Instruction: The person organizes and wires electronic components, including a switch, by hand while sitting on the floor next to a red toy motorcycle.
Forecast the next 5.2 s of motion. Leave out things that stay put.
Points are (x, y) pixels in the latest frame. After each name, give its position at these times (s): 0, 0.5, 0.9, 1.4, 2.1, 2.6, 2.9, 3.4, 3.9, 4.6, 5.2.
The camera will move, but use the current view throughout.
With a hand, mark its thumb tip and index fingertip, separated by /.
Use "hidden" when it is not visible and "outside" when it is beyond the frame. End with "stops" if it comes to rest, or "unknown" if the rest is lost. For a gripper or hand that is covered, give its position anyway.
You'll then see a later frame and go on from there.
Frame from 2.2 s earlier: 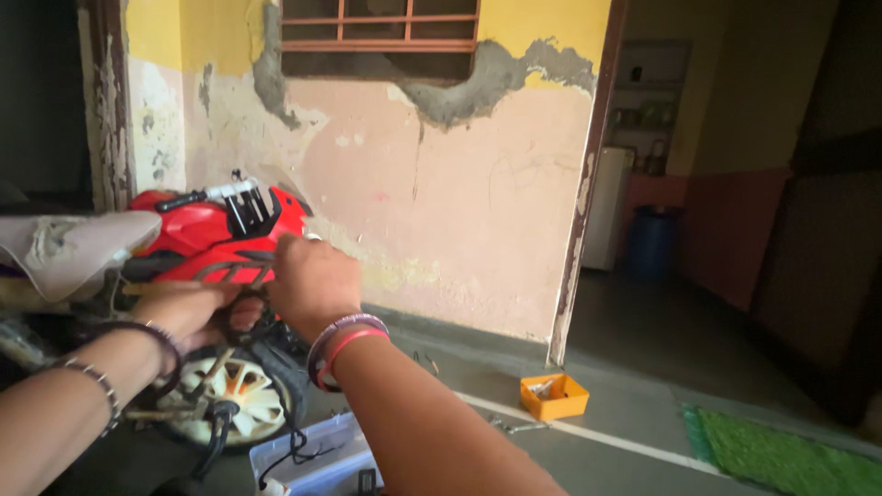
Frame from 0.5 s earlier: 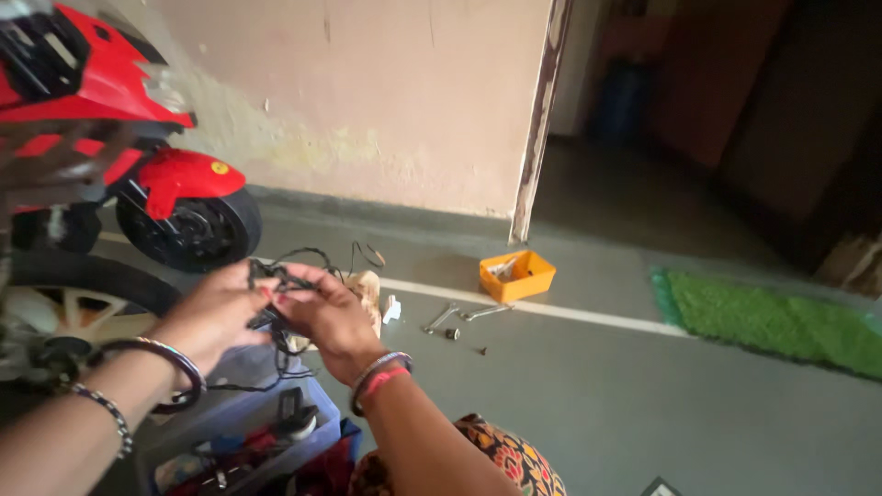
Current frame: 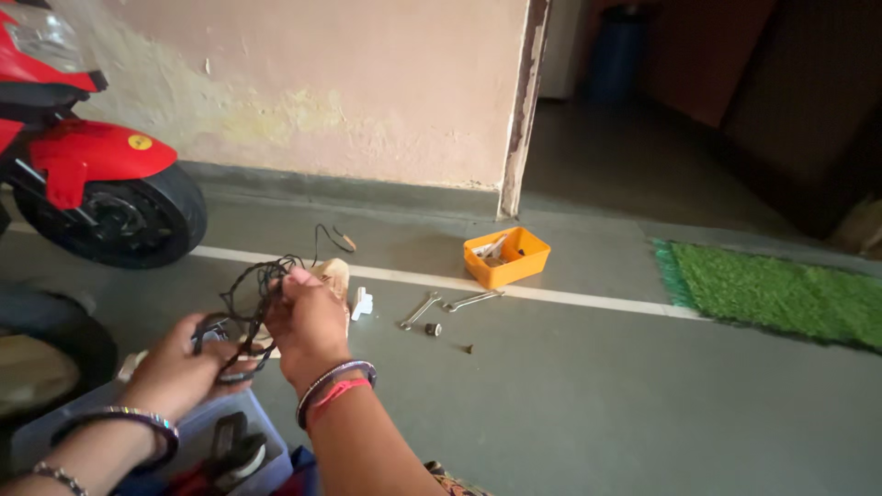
black twisted cord with white bulb holder and plug: (252, 314) (276, 317) (291, 318) (240, 346) (281, 319) (258, 344) (269, 374) (270, 377) (233, 364) (274, 397) (227, 385)
red, blue and cream striped cloth: (299, 473) (299, 473) (299, 473) (299, 473) (299, 473) (299, 473) (299, 473) (299, 473) (299, 473) outside outside
left hand: (226, 347)/(230, 321) (260, 325)/(256, 295) (257, 347)/(272, 353) (231, 318)/(238, 298) (259, 325)/(261, 314) (206, 316)/(224, 300) (212, 354)/(184, 325) (240, 338)/(236, 237) (212, 386)/(220, 373) outside/(232, 494) (208, 449)/(198, 450)
right hand: (292, 278)/(293, 269) (294, 300)/(298, 278) (339, 264)/(342, 261) (261, 339)/(237, 291) (338, 292)/(337, 240) (277, 319)/(290, 310) (289, 300)/(299, 300) (262, 317)/(270, 311) (235, 378)/(249, 340) outside (232, 418)/(242, 418)

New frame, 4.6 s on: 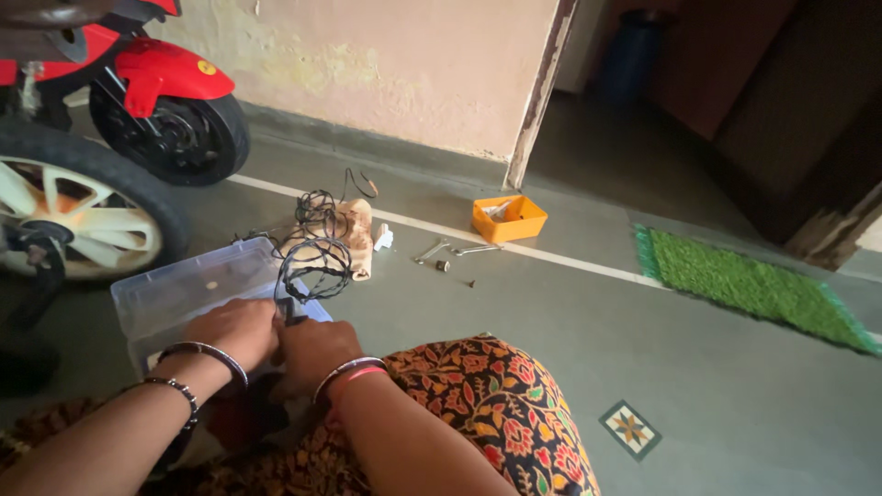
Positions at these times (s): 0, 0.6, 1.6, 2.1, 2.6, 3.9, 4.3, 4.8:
black twisted cord with white bulb holder and plug: (310, 269) (268, 258) (235, 253) (232, 231) (310, 249) (206, 256) (190, 267) (191, 275)
red, blue and cream striped cloth: (262, 406) (264, 369) (300, 333) (287, 302) (241, 385) (222, 351) (233, 346) (260, 326)
left hand: (273, 344)/(272, 336) (253, 303)/(240, 307) (194, 270)/(190, 279) (212, 247)/(221, 266) (241, 221)/(280, 229) (207, 295)/(236, 291) (216, 293)/(238, 294) (227, 294)/(250, 288)
right hand: (275, 400)/(275, 337) (278, 277)/(281, 283) (296, 246)/(308, 261) (326, 199)/(328, 199) (248, 250)/(266, 219) (197, 313)/(219, 268) (229, 287)/(243, 298) (285, 273)/(279, 286)

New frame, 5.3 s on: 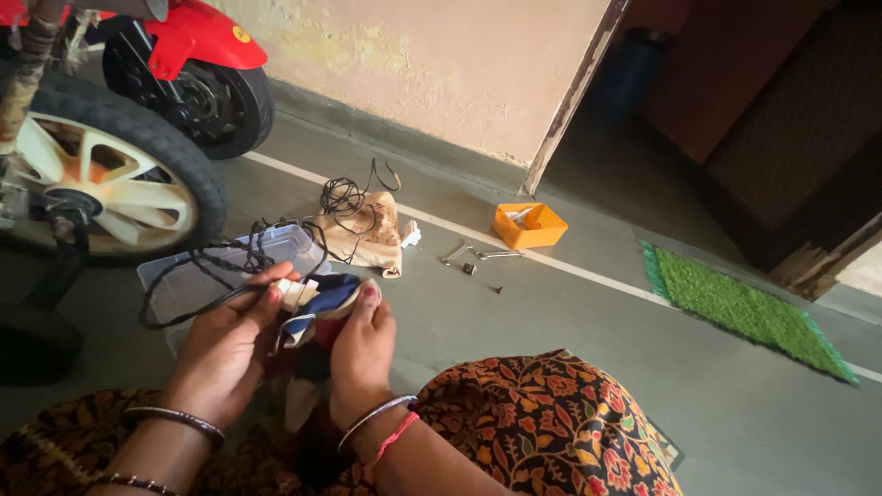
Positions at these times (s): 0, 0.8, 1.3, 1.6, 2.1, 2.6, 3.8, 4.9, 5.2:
black twisted cord with white bulb holder and plug: (241, 265) (246, 262) (206, 273) (203, 275) (218, 270) (219, 275) (241, 258) (320, 239) (347, 233)
red, blue and cream striped cloth: (314, 331) (290, 335) (272, 357) (289, 344) (282, 352) (326, 331) (310, 329) (439, 307) (369, 311)
left hand: (273, 291)/(291, 272) (251, 285)/(251, 267) (239, 285)/(233, 268) (247, 288)/(242, 266) (283, 298)/(294, 290) (259, 295)/(272, 273) (244, 281)/(287, 295) (313, 293)/(313, 271) (313, 259)/(295, 262)
right hand: (372, 285)/(343, 290) (306, 294)/(326, 291) (265, 330)/(300, 317) (305, 288)/(320, 284) (291, 282)/(308, 268) (369, 271)/(365, 283) (350, 245)/(348, 245) (334, 252)/(328, 206) (387, 206)/(380, 231)

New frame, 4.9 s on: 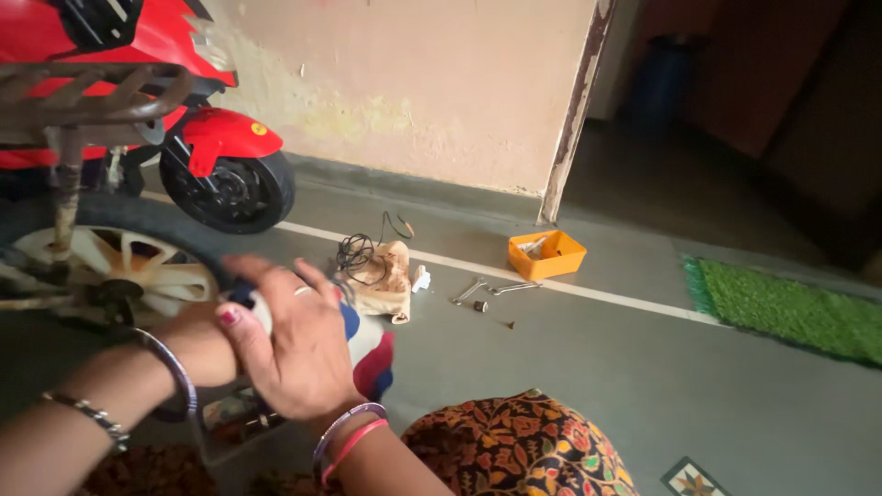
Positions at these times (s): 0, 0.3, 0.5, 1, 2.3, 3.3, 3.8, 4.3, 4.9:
black twisted cord with white bulb holder and plug: (276, 297) (293, 289) (284, 301) hidden (259, 316) (245, 320) (245, 319) (238, 347) (244, 360)
red, blue and cream striped cloth: (358, 351) (309, 359) (310, 349) (333, 378) (293, 361) (258, 453) stops
left hand: (283, 345)/(287, 324) (266, 316)/(254, 320) (254, 314)/(254, 327) (314, 320)/(300, 319) (244, 311)/(241, 335) (209, 291)/(202, 290) (233, 313)/(233, 318) (231, 322)/(229, 323) (213, 345)/(228, 368)
right hand: (235, 315)/(237, 275) (318, 262)/(323, 284) (326, 262)/(334, 287) (329, 254)/(341, 280) (285, 282)/(308, 304) (248, 329)/(276, 295) (258, 310)/(255, 285) (251, 316)/(237, 302) (266, 331)/(259, 319)

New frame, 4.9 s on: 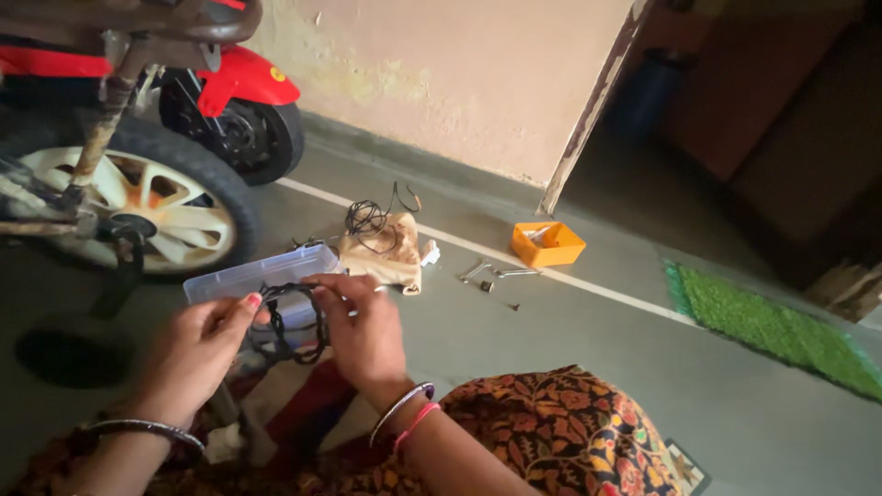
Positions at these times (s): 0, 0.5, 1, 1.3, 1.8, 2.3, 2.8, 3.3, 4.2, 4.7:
black twisted cord with white bulb holder and plug: (289, 321) (302, 302) (267, 352) (279, 308) (291, 327) (271, 320) (291, 302) (287, 333) (282, 318) (284, 322)
left hand: (254, 302)/(264, 327) (226, 304)/(253, 319) (261, 328)/(262, 344) (260, 317)/(270, 334) (265, 323)/(262, 334) (242, 319)/(254, 331) (238, 305)/(256, 307) (267, 331)/(278, 330) (240, 314)/(257, 325) (246, 322)/(268, 330)
right hand: (322, 293)/(313, 280) (376, 279)/(364, 275) (288, 347)/(250, 295) (310, 333)/(276, 304) (302, 328)/(313, 323) (259, 374)/(272, 343) (280, 368)/(303, 360) (264, 365)/(266, 290) (296, 309)/(284, 300) (296, 303)/(291, 308)

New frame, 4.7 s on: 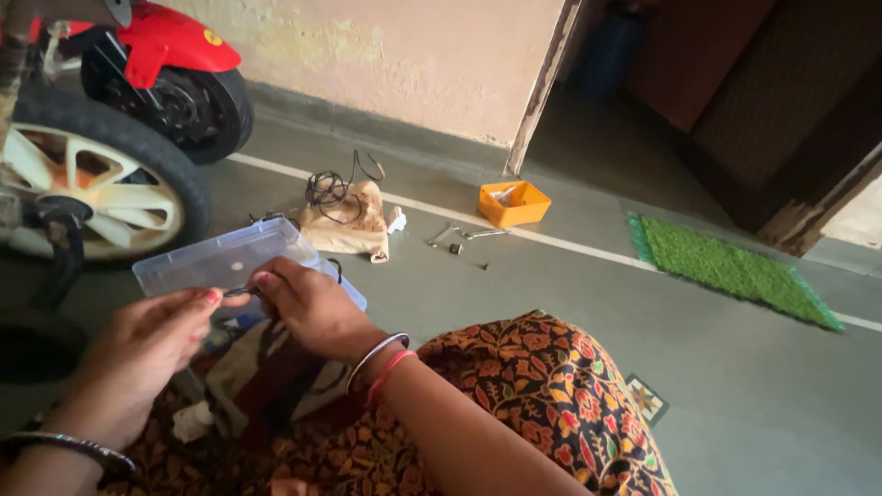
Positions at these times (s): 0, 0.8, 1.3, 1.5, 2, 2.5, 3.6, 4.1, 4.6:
black twisted cord with white bulb holder and plug: (251, 296) (262, 299) (226, 296) (237, 286) (232, 308) (247, 311) (230, 293) (231, 303) (222, 316)
left hand: (209, 299)/(235, 307) (256, 319)/(250, 299) (204, 302)/(183, 297) (197, 290)/(187, 288) (211, 298)/(193, 299) (196, 307)/(226, 294) (152, 272)/(199, 280) (176, 281)/(217, 292) (199, 278)/(230, 297)
right hand: (261, 275)/(257, 282) (271, 272)/(283, 276) (203, 328)/(221, 293) (233, 294)/(220, 305) (252, 317)/(251, 291) (279, 293)/(263, 274) (240, 322)/(264, 291) (273, 313)/(264, 283) (243, 301)/(240, 276)

